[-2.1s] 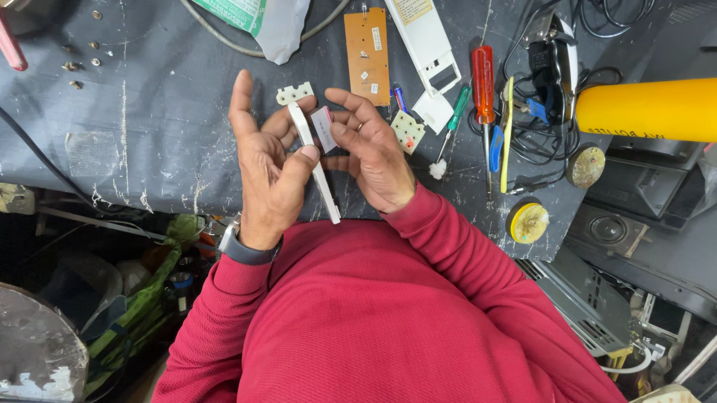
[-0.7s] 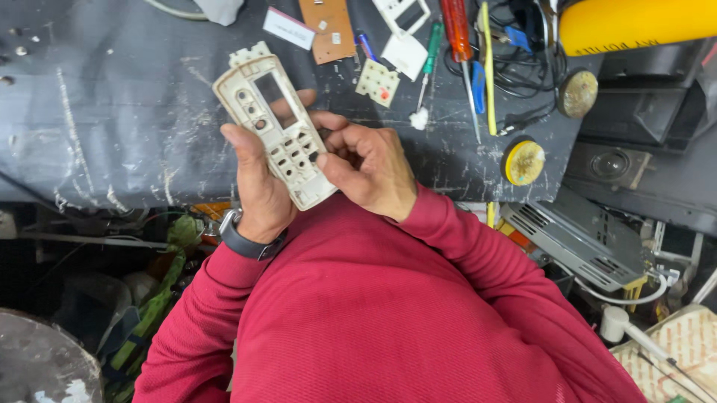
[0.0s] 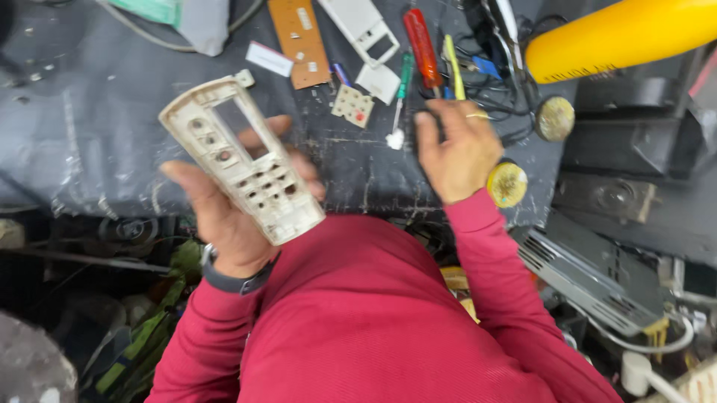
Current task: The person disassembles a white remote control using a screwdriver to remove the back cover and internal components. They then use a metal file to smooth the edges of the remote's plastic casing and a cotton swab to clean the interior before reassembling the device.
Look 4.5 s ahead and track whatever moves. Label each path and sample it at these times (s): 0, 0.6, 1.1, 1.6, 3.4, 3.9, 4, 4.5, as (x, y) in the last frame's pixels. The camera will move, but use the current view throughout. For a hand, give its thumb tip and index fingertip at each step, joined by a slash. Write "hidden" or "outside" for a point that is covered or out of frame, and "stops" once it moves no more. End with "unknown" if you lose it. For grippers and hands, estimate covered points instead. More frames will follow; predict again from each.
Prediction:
white remote front casing: (242, 160) (263, 182) (256, 185) (309, 137) hidden hidden hidden (355, 208)
wide dark flat metal file: hidden hidden hidden hidden hidden (424, 226) (409, 228) (434, 278)
left hand: (157, 174)/(279, 132) (191, 188)/(295, 151) (207, 178)/(282, 178) (317, 150)/(301, 140) unknown
right hand: (426, 117)/(434, 106) (440, 95)/(450, 90) (421, 149)/(434, 161) (417, 245)/(428, 256) (386, 178)/(384, 185) (428, 234)/(435, 236) (419, 236)/(431, 235) (406, 274)/(406, 260)

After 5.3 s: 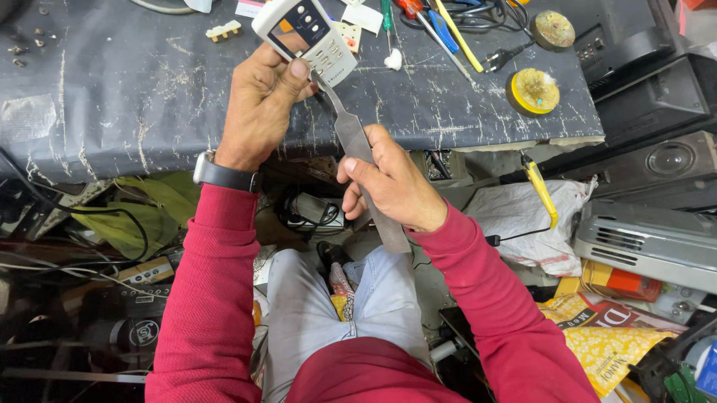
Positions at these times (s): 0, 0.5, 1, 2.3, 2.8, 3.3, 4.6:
white remote front casing: (305, 38) (312, 35) (314, 25) (300, 11) (192, 32) (232, 50) (267, 73)
wide dark flat metal file: (363, 168) (350, 142) (355, 135) (360, 121) (368, 200) (376, 209) (342, 182)
left hand: (303, 62)/(315, 40) (306, 59)/(324, 43) (309, 55)/(324, 31) (296, 45)/(310, 20) (163, 18)/outside (211, 52)/(267, 20) (245, 74)/(295, 61)
right hand: (349, 164)/(347, 142) (327, 115)/(321, 104) (329, 109)/(319, 91) (343, 123)/(316, 82) (367, 217)/(337, 184) (373, 237)/(358, 182) (342, 191)/(318, 163)

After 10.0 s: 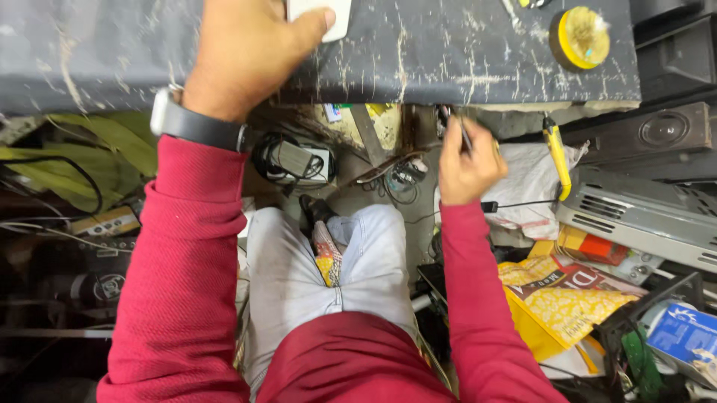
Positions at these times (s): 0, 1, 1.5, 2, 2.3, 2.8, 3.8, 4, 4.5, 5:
white remote front casing: (319, 16) outside outside outside outside outside outside stops
long narrow flat metal file: (464, 134) (390, 213) (385, 138) (383, 113) (393, 112) (379, 72) (394, 84) (400, 81) (363, 28) (377, 40)
left hand: (332, 12)/outside outside outside outside outside outside outside outside outside outside
right hand: (458, 123)/(467, 123) (381, 243)/(377, 220) (393, 154)/(381, 103) (384, 115)/(363, 83) (386, 106)/(358, 82) (379, 102)/(382, 53) (379, 69)/(358, 73) (371, 76)/(361, 79) (400, 89)/(399, 39) (371, 44)/(375, 47)

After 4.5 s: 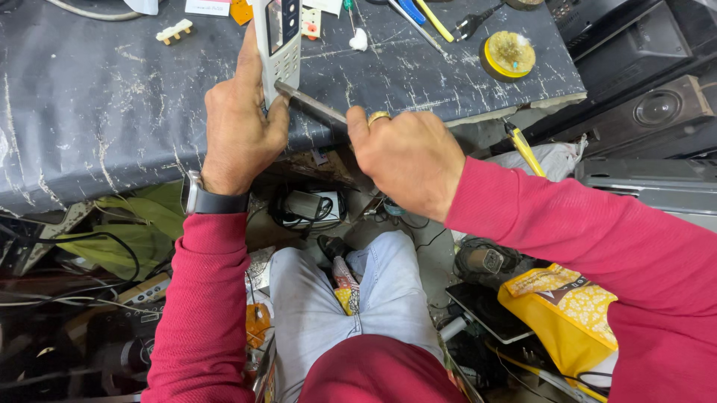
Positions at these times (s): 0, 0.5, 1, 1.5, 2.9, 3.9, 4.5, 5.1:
white remote front casing: (279, 39) (277, 37) (270, 39) (269, 39) (268, 44) (260, 57) (217, 10) outside
rubber keypad with red button: (310, 22) (310, 22) (310, 22) (310, 22) (310, 22) (310, 22) (331, 33) (349, 42)
long narrow flat metal file: (336, 116) (349, 121) (342, 113) (329, 105) (354, 172) (422, 57) outside outside
left hand: (276, 95)/(250, 22) (270, 95)/(247, 23) (270, 99)/(242, 24) (268, 104)/(232, 14) (259, 62)/(269, 34) (260, 112)/(222, 43) (189, 28)/(214, 27) outside
right hand: (376, 149)/(364, 115) (345, 125)/(350, 125) (346, 124)/(351, 122) (360, 136)/(354, 106) (348, 140)/(334, 166) (407, 30)/outside (300, 50)/(295, 24) (357, 28)/(345, 35)

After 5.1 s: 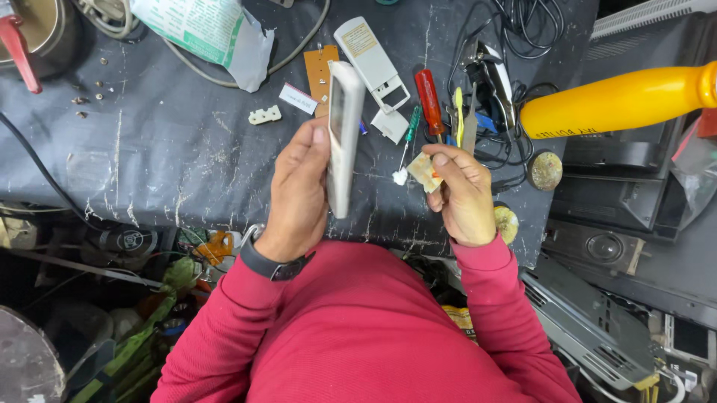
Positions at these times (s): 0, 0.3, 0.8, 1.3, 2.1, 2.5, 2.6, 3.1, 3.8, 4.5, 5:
white remote front casing: (343, 138) (338, 132) (349, 146) (341, 151) (348, 156) (353, 153) (357, 155) (368, 154) (370, 156) (380, 160) (381, 161)
rubber keypad with red button: (426, 171) (418, 169) (393, 173) (376, 163) (357, 176) (359, 174) (360, 174) (368, 172) (370, 171) (381, 177) (379, 178)
left hand: (312, 131)/(354, 121) (305, 121)/(368, 114) (319, 133)/(373, 123) (315, 153)/(363, 121) (309, 153)/(369, 131) (306, 145)/(374, 128) (306, 144)/(378, 131) (323, 138)/(384, 135) (338, 133)/(385, 130) (347, 138)/(391, 129) (347, 141)/(396, 135)
right hand: (440, 158)/(427, 149) (430, 193)/(424, 154) (400, 176)/(397, 160) (398, 161)/(383, 150) (374, 177)/(374, 173) (382, 177)/(394, 158) (376, 182)/(382, 168) (382, 186)/(379, 171) (385, 217)/(384, 178) (382, 222)/(388, 188) (394, 237)/(391, 177)

